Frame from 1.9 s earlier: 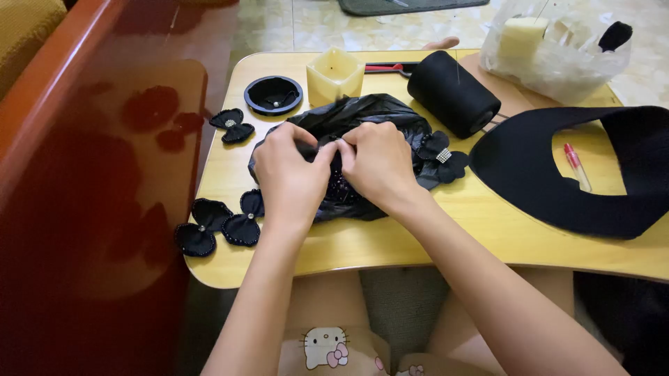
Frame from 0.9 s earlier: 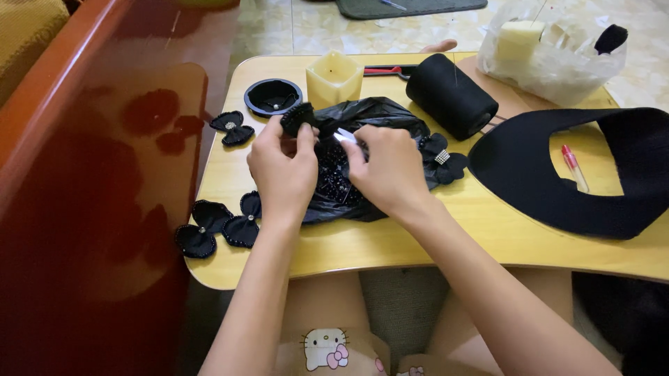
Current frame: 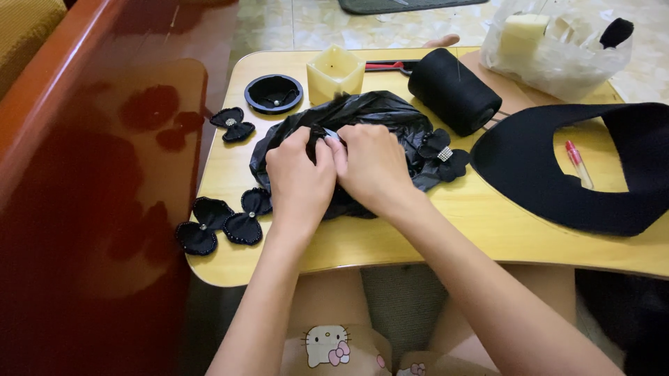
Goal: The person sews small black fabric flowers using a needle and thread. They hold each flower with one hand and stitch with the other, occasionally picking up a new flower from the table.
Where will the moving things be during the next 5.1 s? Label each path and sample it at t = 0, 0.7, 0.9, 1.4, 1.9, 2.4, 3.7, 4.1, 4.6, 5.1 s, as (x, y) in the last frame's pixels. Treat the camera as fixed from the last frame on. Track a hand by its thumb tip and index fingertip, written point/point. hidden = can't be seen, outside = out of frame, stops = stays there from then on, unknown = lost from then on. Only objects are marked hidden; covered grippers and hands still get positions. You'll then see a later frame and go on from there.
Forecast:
small metal thread snips: (333, 136) (330, 138) (329, 141) (331, 142) (326, 137) (330, 134) (334, 138) (348, 136) (385, 121) (346, 123)
black beaded fabric flower: (317, 140) (316, 140) (315, 140) (308, 140) (310, 137) (316, 137) (324, 146) (330, 146) (368, 134) (338, 161)
left hand: (317, 141)/(318, 152) (316, 141)/(314, 153) (316, 143)/(318, 154) (303, 142)/(308, 153) (307, 142)/(312, 154) (317, 143)/(318, 154) (312, 148)/(319, 140) (313, 148)/(320, 143) (375, 143)/(359, 143) (288, 93)/(281, 83)
right hand: (331, 140)/(341, 149) (331, 140)/(342, 155) (330, 139)/(341, 152) (333, 149)/(334, 146) (326, 144)/(336, 147) (327, 137)/(338, 147) (337, 140)/(346, 161) (352, 139)/(348, 146) (392, 119)/(381, 136) (355, 134)/(344, 122)

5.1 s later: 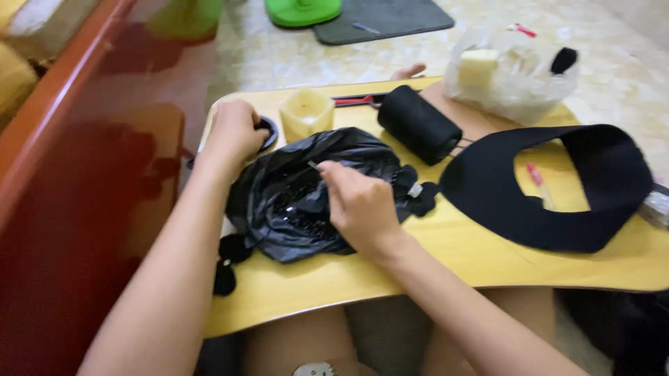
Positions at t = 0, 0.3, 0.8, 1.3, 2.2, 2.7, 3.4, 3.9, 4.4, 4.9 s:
small metal thread snips: (317, 167) (324, 168) (323, 169) (322, 168) (314, 204) (309, 202) (309, 195) (307, 191) stops
black beaded fabric flower: (262, 129) (265, 133) (264, 133) (232, 141) (290, 196) (293, 196) (294, 201) (295, 200) (294, 201) (300, 199)
left hand: (265, 134)/(258, 126) (254, 141)/(247, 129) (252, 137)/(248, 130) (240, 143)/(228, 141) (283, 192)/(288, 194) (284, 195)/(290, 197) (280, 197)/(288, 202) (285, 197)/(295, 197) (288, 197)/(295, 197) (297, 197)/(302, 198)
right hand: (326, 177)/(315, 166) (332, 173)/(325, 167) (331, 173)/(323, 173) (330, 173)/(322, 174) (312, 209)/(311, 198) (309, 210)/(311, 200) (308, 202)/(314, 195) (306, 194)/(308, 191) (305, 196)/(304, 191) (310, 191)/(308, 189)

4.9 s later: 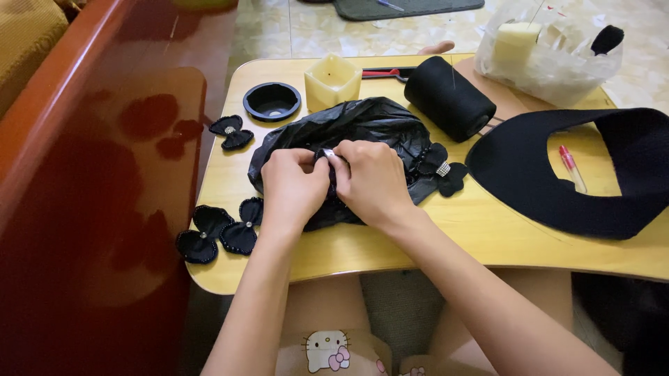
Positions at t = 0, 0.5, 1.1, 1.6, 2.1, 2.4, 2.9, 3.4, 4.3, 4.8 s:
small metal thread snips: (330, 155) (332, 153) (344, 149) (339, 159) (337, 156) (337, 154) (330, 161) (337, 156) (336, 157) (324, 156)
left hand: (320, 163)/(325, 165) (313, 157)/(318, 156) (316, 164)/(320, 158) (309, 158)/(314, 158) (314, 158)/(319, 158) (308, 157)/(313, 162) (303, 153)/(309, 169) (297, 154)/(302, 153) (300, 152)/(310, 159) (303, 156)/(313, 168)
right hand: (334, 157)/(332, 156) (332, 157)/(329, 150) (347, 151)/(346, 148) (338, 164)/(336, 154) (338, 161)/(335, 152) (340, 158)/(339, 155) (335, 169)/(331, 156) (338, 159)/(336, 159) (332, 161)/(330, 151) (332, 159)/(331, 161)

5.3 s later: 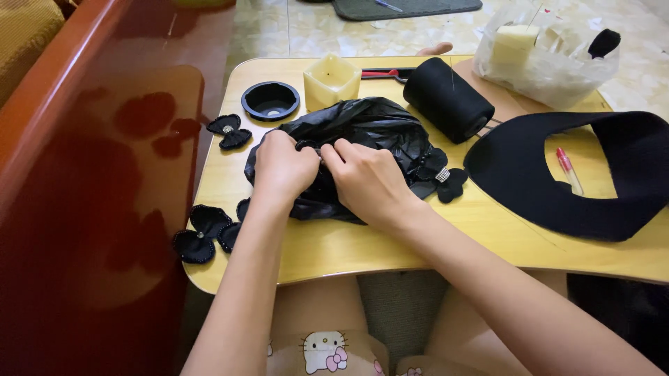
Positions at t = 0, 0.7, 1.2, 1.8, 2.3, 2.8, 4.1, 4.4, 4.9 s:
small metal thread snips: (320, 153) (324, 148) (325, 145) (330, 150) (325, 149) (321, 151) (334, 151) (329, 152) (334, 145)
left hand: (299, 154)/(305, 168) (296, 154)/(305, 152) (307, 154)/(303, 154) (305, 155)/(309, 152) (306, 155)/(313, 153) (311, 157)/(315, 157) (311, 156)/(310, 152) (312, 157)/(316, 153) (319, 158)/(327, 160)
right hand: (338, 163)/(330, 157) (322, 152)/(325, 147) (326, 146)/(326, 145) (330, 155)/(327, 144) (325, 155)/(325, 147) (325, 156)/(331, 153) (334, 156)/(331, 149) (331, 157)/(328, 148) (333, 151)/(336, 144)

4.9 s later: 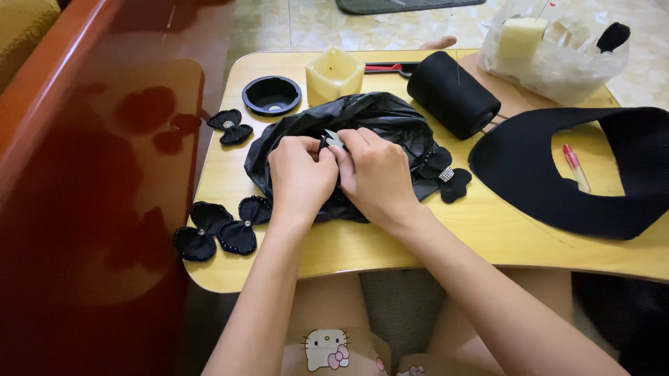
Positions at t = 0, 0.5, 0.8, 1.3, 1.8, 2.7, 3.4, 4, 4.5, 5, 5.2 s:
small metal thread snips: (337, 141) (341, 142) (343, 139) (337, 152) (338, 148) (356, 130) (429, 125) (346, 147) (358, 145) (371, 137) (370, 140)
black beaded fabric flower: (201, 232) (201, 232) (201, 232) (201, 232) (201, 232) (201, 232) (201, 232) hidden hidden (220, 194) (227, 220)
black beaded fabric flower: (247, 222) (247, 222) (247, 222) (247, 222) (247, 222) (247, 222) (247, 222) (247, 203) (246, 185) (245, 168) hidden
left hand: (321, 155)/(329, 157) (325, 157)/(331, 148) (321, 155)/(327, 146) (320, 156)/(330, 148) (322, 157)/(330, 151) (333, 151)/(330, 139) (358, 153)/(347, 127) (261, 210)/(234, 195) (228, 136)/(223, 126) (259, 172)/(252, 162) (261, 153)/(265, 157)
right hand: (336, 148)/(339, 140) (339, 149)/(344, 142) (345, 142)/(346, 142) (339, 158)/(335, 148) (340, 154)/(337, 143) (356, 134)/(358, 125) (434, 131)/(433, 123) (340, 158)/(346, 137) (352, 152)/(357, 138) (366, 145)/(369, 132) (364, 147)/(368, 136)

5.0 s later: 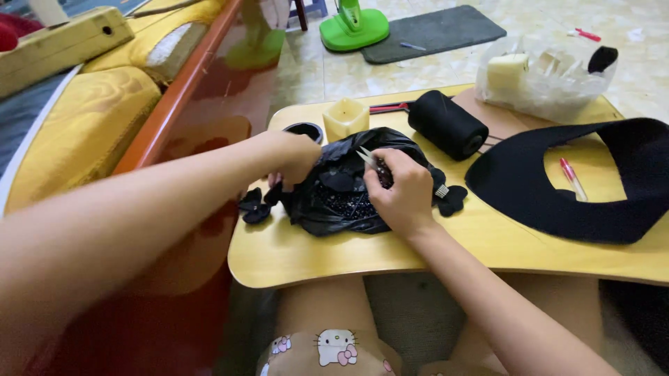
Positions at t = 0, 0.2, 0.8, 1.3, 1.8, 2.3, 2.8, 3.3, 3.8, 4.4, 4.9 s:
small metal thread snips: (371, 161) (370, 163) (371, 165) (367, 168) (366, 168) (366, 166) (367, 166) (367, 166) (364, 177) (365, 174) (367, 171)
black beaded fabric flower: (276, 190) hidden hidden hidden (273, 204) (281, 209) (307, 191) (313, 188) (330, 178) (311, 177) (327, 177)
left hand: (289, 195)/(284, 188) (288, 178)/(291, 181) (271, 203)/(275, 197) (262, 202)/(265, 194) (262, 208)/(266, 201) (268, 209)/(273, 204) (314, 202)/(318, 193) (314, 200)/(319, 192) (342, 192)/(339, 180) (323, 194)/(322, 182) (337, 190)/(336, 180)
right hand: (368, 167)/(368, 157) (366, 169)/(368, 160) (368, 170)/(370, 165) (362, 174)/(366, 167) (363, 174)/(365, 166) (363, 175)/(366, 166) (355, 171)/(367, 164) (353, 170)/(367, 163) (358, 179)/(361, 175) (361, 177)/(367, 172) (363, 176)/(369, 171)

